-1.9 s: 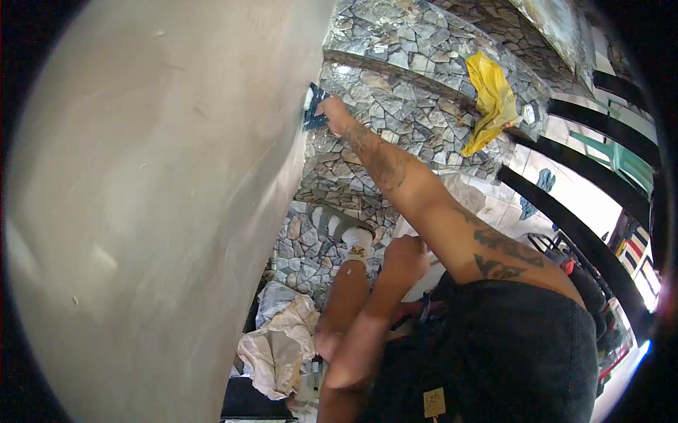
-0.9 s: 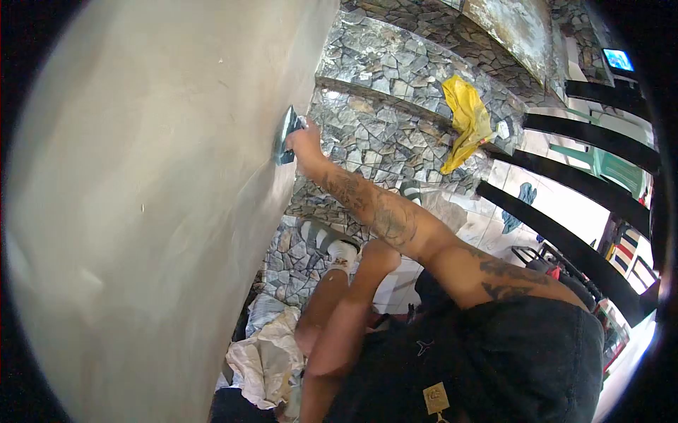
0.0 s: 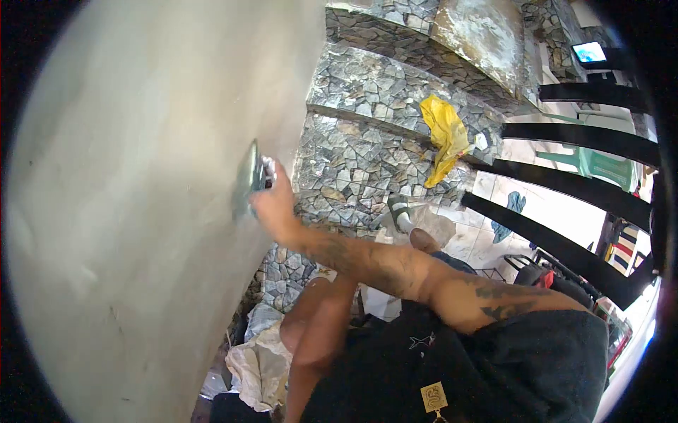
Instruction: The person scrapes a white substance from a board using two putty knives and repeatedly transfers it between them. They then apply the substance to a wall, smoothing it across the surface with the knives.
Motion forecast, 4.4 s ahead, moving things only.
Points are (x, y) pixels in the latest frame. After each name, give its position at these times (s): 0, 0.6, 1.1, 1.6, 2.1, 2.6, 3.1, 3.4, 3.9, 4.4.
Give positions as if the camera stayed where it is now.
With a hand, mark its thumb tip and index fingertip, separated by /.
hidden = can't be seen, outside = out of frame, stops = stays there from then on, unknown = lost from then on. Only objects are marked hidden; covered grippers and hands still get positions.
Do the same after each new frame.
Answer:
black putty knife: (254, 178) (480, 127) (408, 182) (416, 184) (318, 156) (297, 148) (293, 151) (291, 153) (283, 156) (272, 164)
blue putty knife: hidden (373, 159) (366, 164) (368, 187) hidden hidden hidden hidden hidden hidden
left hand: (382, 257)/(373, 240) (355, 158)/(355, 147) (362, 163)/(362, 152) (355, 187)/(355, 176) (402, 249)/(404, 253) (405, 256)/(407, 258) (400, 256)/(402, 257) (391, 252)/(390, 253) (382, 237)/(383, 232) (389, 235)/(386, 218)
right hand: (255, 195)/(263, 161) (485, 150)/(495, 109) (422, 198)/(398, 187) (424, 190)/(413, 166) (317, 158)/(320, 143) (295, 152)/(297, 140) (293, 152)/(300, 136) (291, 158)/(294, 138) (283, 161)/(285, 143) (267, 173)/(274, 147)

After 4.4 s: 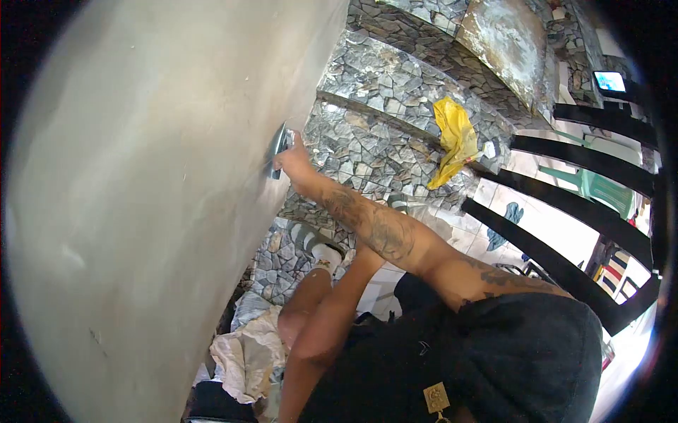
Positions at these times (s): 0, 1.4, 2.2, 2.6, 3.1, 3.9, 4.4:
black putty knife: (280, 150) (635, 234) (441, 178) (415, 174) (312, 130) (293, 142) (279, 149)
blue putty knife: hidden (427, 244) (575, 285) (413, 252) hidden hidden hidden
left hand: (394, 236)/(393, 218) (414, 255)/(401, 226) (566, 302)/(558, 267) (410, 255)/(407, 249) (392, 252)/(392, 250) (380, 252)/(377, 249) (387, 236)/(382, 219)
right hand: (274, 160)/(284, 131) (629, 275)/(645, 190) (491, 216)/(482, 195) (414, 176)/(409, 169) (307, 135)/(311, 126) (291, 147)/(293, 133) (275, 160)/(282, 134)

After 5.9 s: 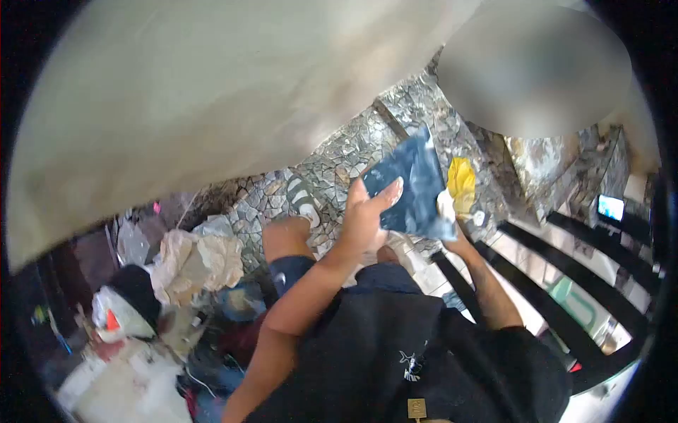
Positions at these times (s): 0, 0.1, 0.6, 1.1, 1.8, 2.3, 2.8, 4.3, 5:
black putty knife: hidden (424, 209) (343, 137) (330, 129) (312, 125) (292, 123) (261, 246) (395, 201) (300, 163)
blue putty knife: (411, 188) (389, 206) hidden hidden hidden hidden (349, 204) (295, 241) (221, 284)
left hand: (399, 186)/(395, 171) (381, 204)/(380, 191) (359, 227)/(361, 221) (362, 219)/(364, 213) (357, 222)/(359, 213) (348, 221)/(348, 218) (347, 204)/(344, 190) (282, 241)/(279, 234) (215, 284)/(217, 282)
right hand: (440, 228)/(437, 204) (421, 215)/(422, 198) (338, 138)/(342, 135) (330, 129)/(339, 121) (306, 131)/(320, 121) (280, 130)/(308, 112) (296, 275)/(271, 217) (399, 211)/(402, 208) (296, 161)/(302, 157)

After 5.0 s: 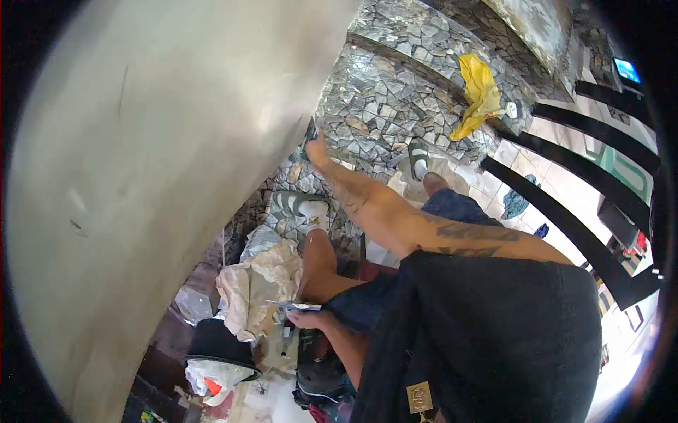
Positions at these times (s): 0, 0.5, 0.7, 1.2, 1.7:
black putty knife: (309, 137) (291, 144) (282, 154) (247, 215) (566, 141)
blue putty knife: (297, 307) (293, 302) (293, 300) (299, 297) (414, 230)
left hand: (291, 311)/(292, 306) (281, 309)/(281, 303) (282, 308)/(283, 301) (291, 300)/(290, 293) (376, 237)/(367, 214)
right hand: (304, 138)/(308, 130) (288, 154)/(300, 133) (278, 164)/(291, 135) (254, 235)/(250, 195) (579, 178)/(572, 108)

